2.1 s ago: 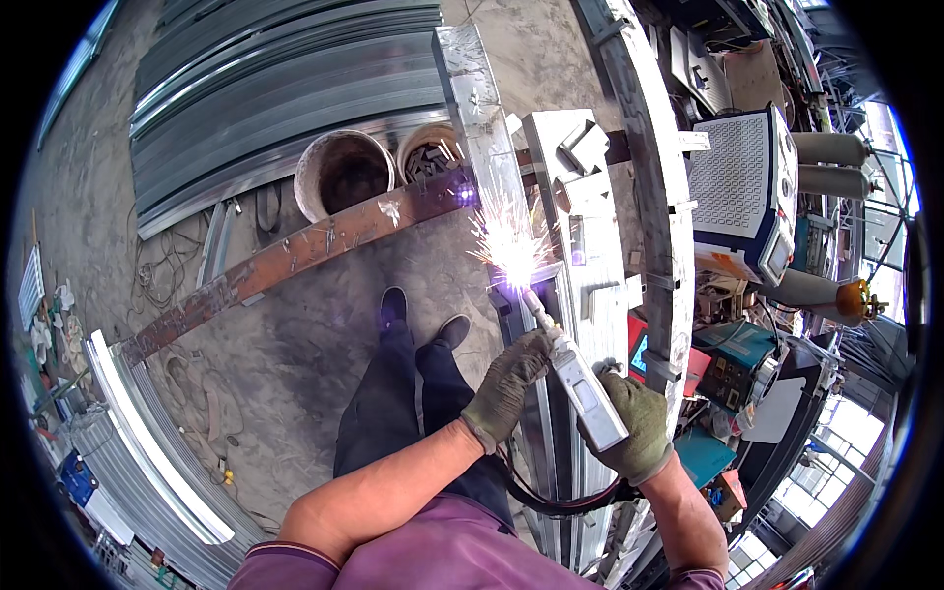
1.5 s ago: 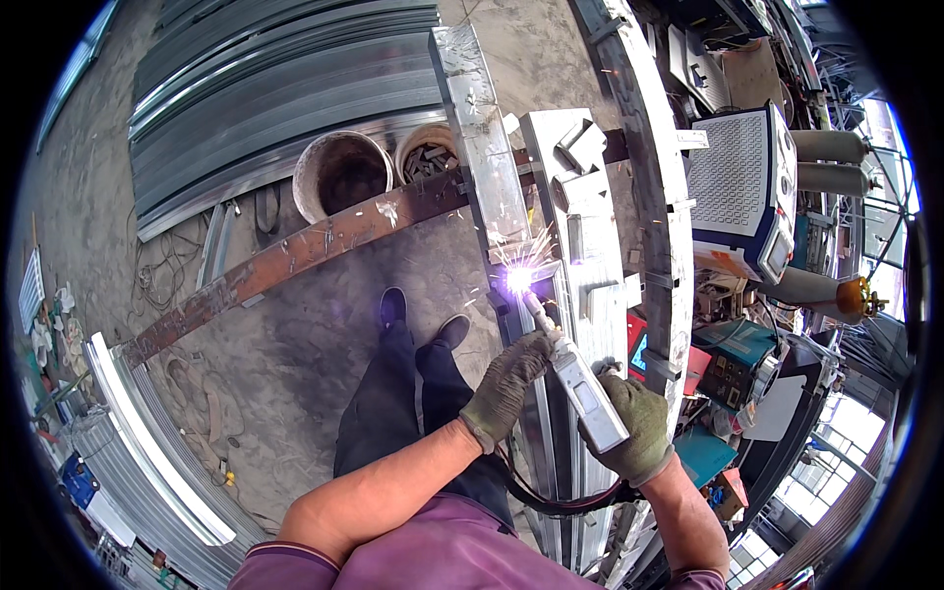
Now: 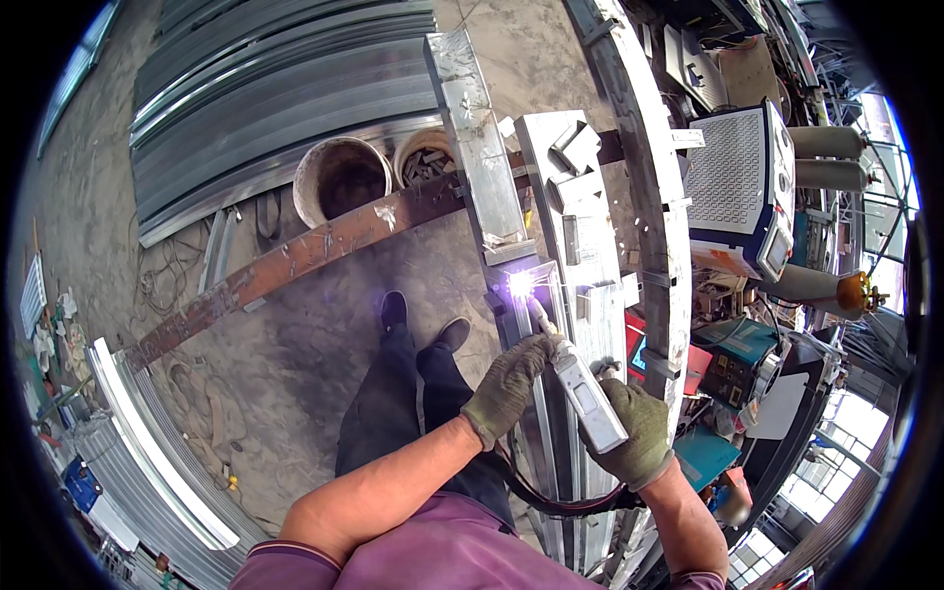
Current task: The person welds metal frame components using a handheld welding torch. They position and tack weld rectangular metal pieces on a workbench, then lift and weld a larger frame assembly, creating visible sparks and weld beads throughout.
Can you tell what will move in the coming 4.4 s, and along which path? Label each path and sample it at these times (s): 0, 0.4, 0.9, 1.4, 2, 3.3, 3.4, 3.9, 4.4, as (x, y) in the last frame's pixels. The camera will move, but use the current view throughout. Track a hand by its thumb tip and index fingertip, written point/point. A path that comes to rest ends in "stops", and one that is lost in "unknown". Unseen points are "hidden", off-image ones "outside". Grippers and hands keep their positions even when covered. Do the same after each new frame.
silver handheld welding torch with cables: (584, 394) (576, 388) (572, 384) (559, 386) (567, 392) (539, 407) (534, 408) (524, 412) (533, 403)
left hand: (541, 351)/(559, 343) (537, 342)/(553, 339) (537, 331)/(551, 331) (525, 332)/(544, 327) (442, 367)/(454, 368) (364, 361)/(365, 365) (363, 362)/(364, 365) (366, 366)/(367, 372) (349, 357)/(352, 358)
right hand: (585, 418)/(599, 394) (580, 422)/(593, 392) (567, 419)/(586, 389) (560, 419)/(582, 397) (546, 421)/(560, 407) (501, 434)/(517, 409) (497, 434)/(513, 409) (489, 435)/(505, 414) (499, 432)/(518, 400)

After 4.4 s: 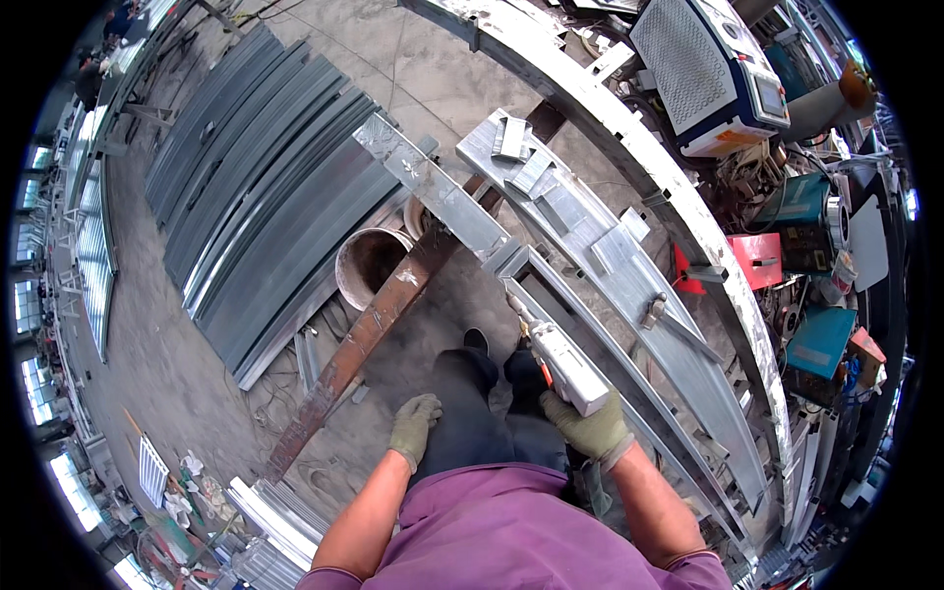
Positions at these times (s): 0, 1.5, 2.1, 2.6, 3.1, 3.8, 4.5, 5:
silver handheld welding torch with cables: (566, 366) (486, 385) (481, 394) (450, 350) (450, 330) (444, 333) (447, 324) (434, 320)
left hand: (431, 395)/(437, 395) (337, 374)/(336, 377) (345, 371)/(345, 371) (351, 378)/(351, 379) (343, 382)/(344, 386) (342, 381)/(344, 385) (423, 403)/(434, 390) (419, 398)/(422, 388)
right hand: (546, 402)/(552, 369) (453, 385)/(464, 384) (448, 397)/(461, 389) (425, 361)/(433, 357) (427, 342)/(442, 340) (423, 346)/(441, 345) (418, 334)/(435, 331) (410, 329)/(426, 330)

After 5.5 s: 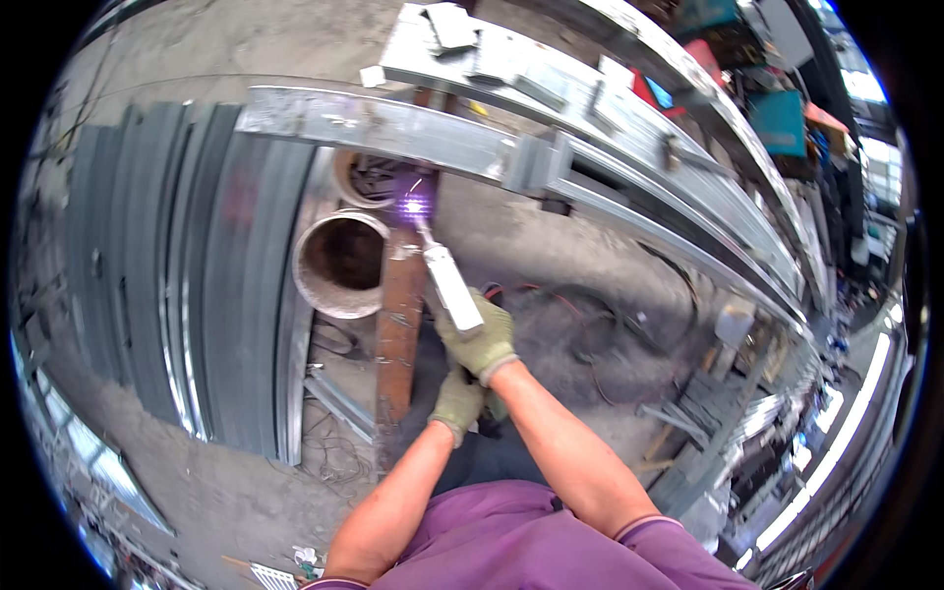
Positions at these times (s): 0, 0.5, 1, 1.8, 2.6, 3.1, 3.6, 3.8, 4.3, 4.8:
silver handheld welding torch with cables: (451, 288) (467, 293) (469, 290) (468, 292) (468, 274) (468, 276) (470, 279) (463, 280) stops
left hand: (486, 376)/(478, 361) (497, 373)/(485, 364) (502, 374)/(489, 362) (503, 376)/(489, 363) (500, 361)/(487, 353) (496, 364)/(487, 350) (496, 366)/(484, 354) stops

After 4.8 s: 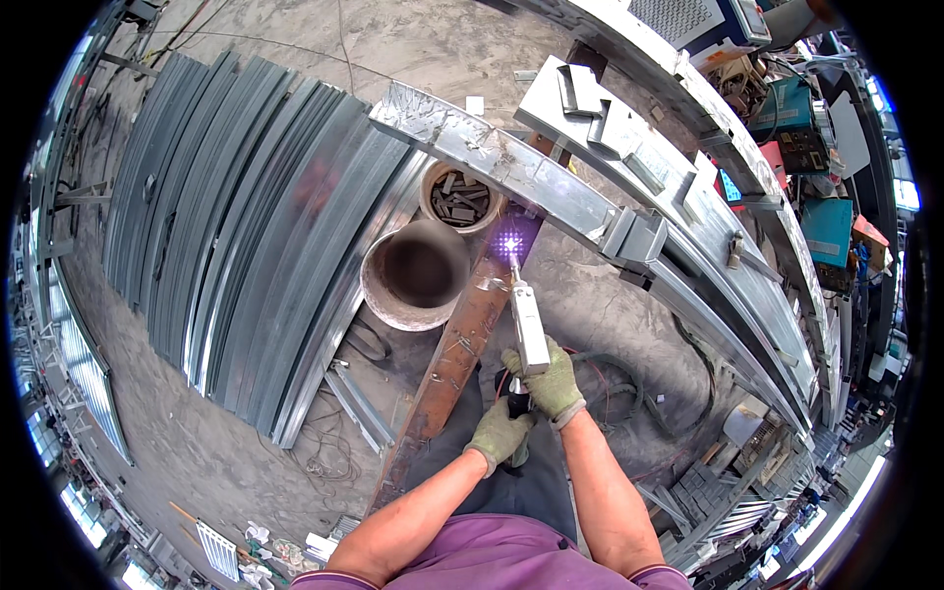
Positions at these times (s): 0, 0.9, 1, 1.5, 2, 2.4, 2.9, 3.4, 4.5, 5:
silver handheld welding torch with cables: (529, 327) (529, 334) (529, 334) (529, 338) stops
right hand: (505, 357)/(522, 346) (503, 363)/(521, 353) (503, 364)/(521, 352) (508, 365)/(523, 354) (506, 365)/(520, 355) (505, 371)/(522, 357) (508, 374)/(523, 361) (506, 378)/(522, 365) (509, 370)/(525, 359) (503, 369)/(519, 358)

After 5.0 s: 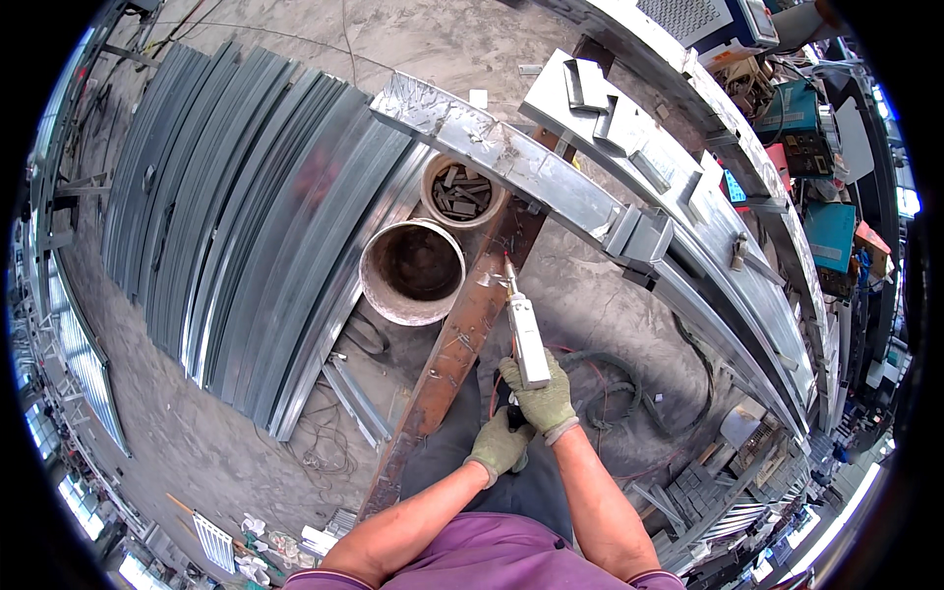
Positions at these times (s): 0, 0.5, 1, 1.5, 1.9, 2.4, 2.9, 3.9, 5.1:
silver handheld welding torch with cables: (528, 342) (528, 344) (531, 349) (529, 342) (482, 323) (369, 533) (808, 492) hidden (628, 363)
left hand: (533, 422)/(518, 416) (530, 425)/(515, 415) (537, 428)/(520, 424) (538, 425)/(523, 413) (514, 428)/(511, 410) (462, 562)/(479, 558) (706, 583)/(691, 580) unknown
right hand: (502, 366)/(518, 356) (500, 369)/(519, 359) (502, 374)/(522, 360) (505, 364)/(521, 355) (497, 398)/(525, 359) (520, 432)/(524, 427) (591, 569)/(592, 563) (548, 447)/(530, 430) (585, 402)/(592, 384)

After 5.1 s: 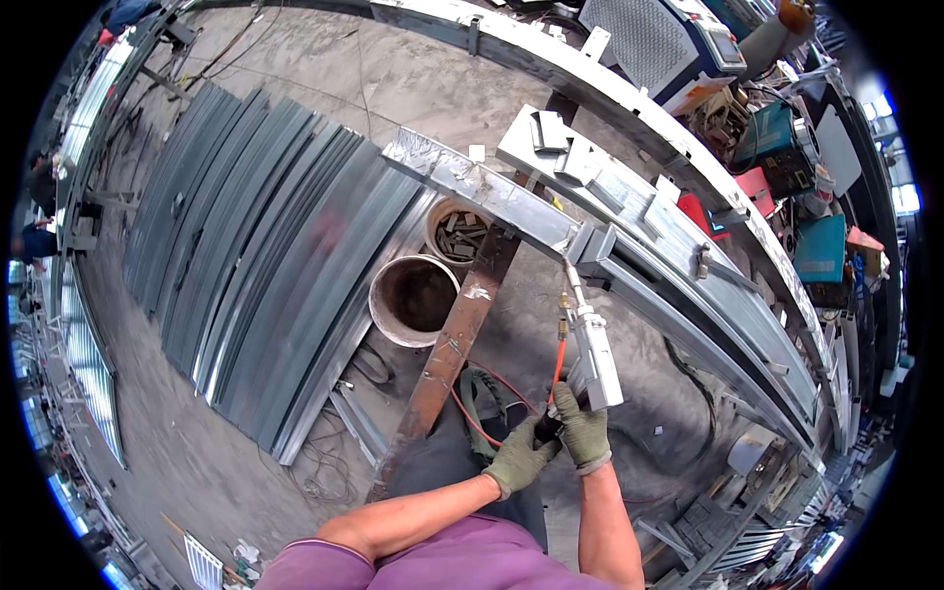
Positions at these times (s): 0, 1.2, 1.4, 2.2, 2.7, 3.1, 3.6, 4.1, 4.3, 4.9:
silver handheld welding torch with cables: (594, 358) (526, 351) (523, 348) (516, 349) (517, 349) (516, 348) (515, 352) (514, 354) stops
left hand: (555, 440)/(549, 419) (436, 302)/(434, 316) (436, 303)/(435, 316) (437, 303)/(435, 316) (437, 304)/(435, 316) (442, 310)/(434, 319) (442, 311)/(434, 319) (437, 307)/(436, 320) stops
right hand: (553, 389)/(561, 376) (508, 374)/(514, 363) (505, 372)/(513, 362) (497, 373)/(507, 363) (494, 372)/(506, 361) (493, 369)/(507, 360) (493, 373)/(509, 363) (493, 375)/(506, 364) stops

